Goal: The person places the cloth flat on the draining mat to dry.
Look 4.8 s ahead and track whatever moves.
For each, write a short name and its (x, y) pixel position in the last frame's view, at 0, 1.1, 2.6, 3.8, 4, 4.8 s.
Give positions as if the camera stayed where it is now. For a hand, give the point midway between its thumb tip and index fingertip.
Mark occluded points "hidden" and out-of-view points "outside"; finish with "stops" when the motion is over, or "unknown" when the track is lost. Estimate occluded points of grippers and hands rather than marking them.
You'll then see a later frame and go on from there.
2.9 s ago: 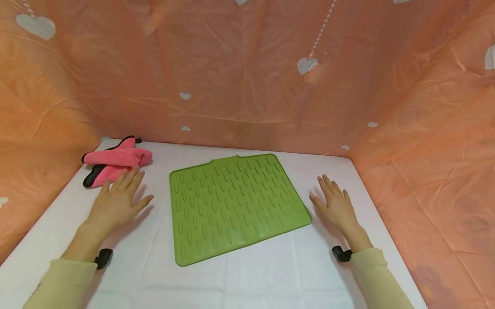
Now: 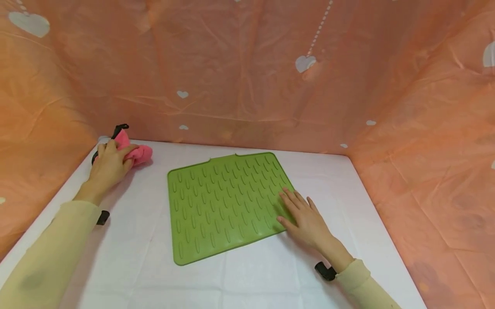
pink cloth with black trim: (124, 151) (188, 164) (229, 194) (218, 197) (218, 197) (222, 195)
left hand: (131, 154) (185, 156) (234, 208) (202, 183) (200, 182) (197, 175)
right hand: (277, 206) (275, 207) (274, 207) (239, 184) (242, 185) (256, 178)

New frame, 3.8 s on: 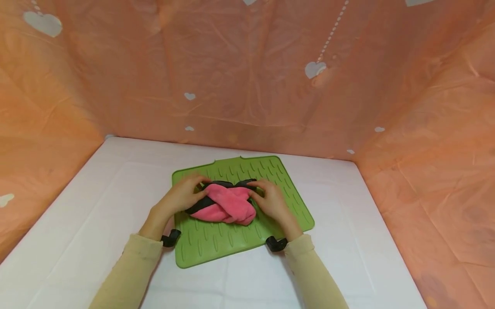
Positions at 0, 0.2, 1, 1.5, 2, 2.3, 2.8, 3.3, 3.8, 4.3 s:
pink cloth with black trim: (224, 203) (225, 203) (229, 201) (233, 199) (232, 197) (232, 200) (232, 200) (232, 201) (232, 200) (230, 188)
left hand: (207, 187) (205, 185) (202, 179) (192, 180) (200, 182) (203, 184) (209, 208) (206, 216) (203, 215) (200, 189)
right hand: (245, 188) (247, 190) (262, 184) (279, 182) (271, 180) (269, 182) (248, 209) (245, 210) (245, 206) (254, 181)

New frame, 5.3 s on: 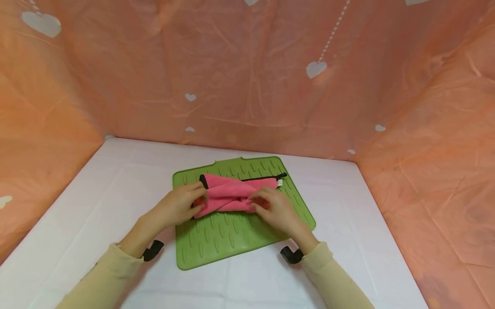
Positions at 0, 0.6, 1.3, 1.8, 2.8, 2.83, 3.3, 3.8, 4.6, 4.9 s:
pink cloth with black trim: (234, 194) (235, 195) (244, 204) (245, 209) (244, 209) (244, 209) (246, 209) (248, 213) stops
left hand: (202, 205) (202, 216) (203, 208) (209, 233) (200, 234) (200, 234) (203, 231) (217, 248) (198, 182) (201, 179)
right hand: (247, 204) (247, 212) (271, 192) (269, 207) (274, 240) (274, 240) (284, 228) (295, 218) (272, 177) (268, 182)

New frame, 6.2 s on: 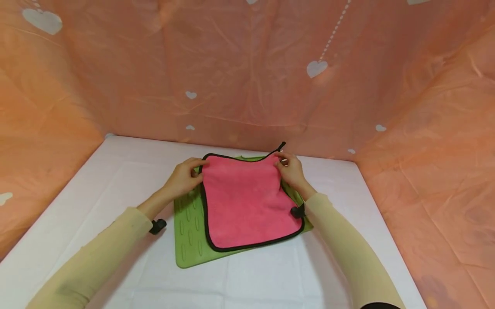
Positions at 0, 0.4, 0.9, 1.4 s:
left hand: (202, 169) (198, 177) (194, 177) (196, 180)
right hand: (271, 159) (271, 167) (276, 170) (276, 175)

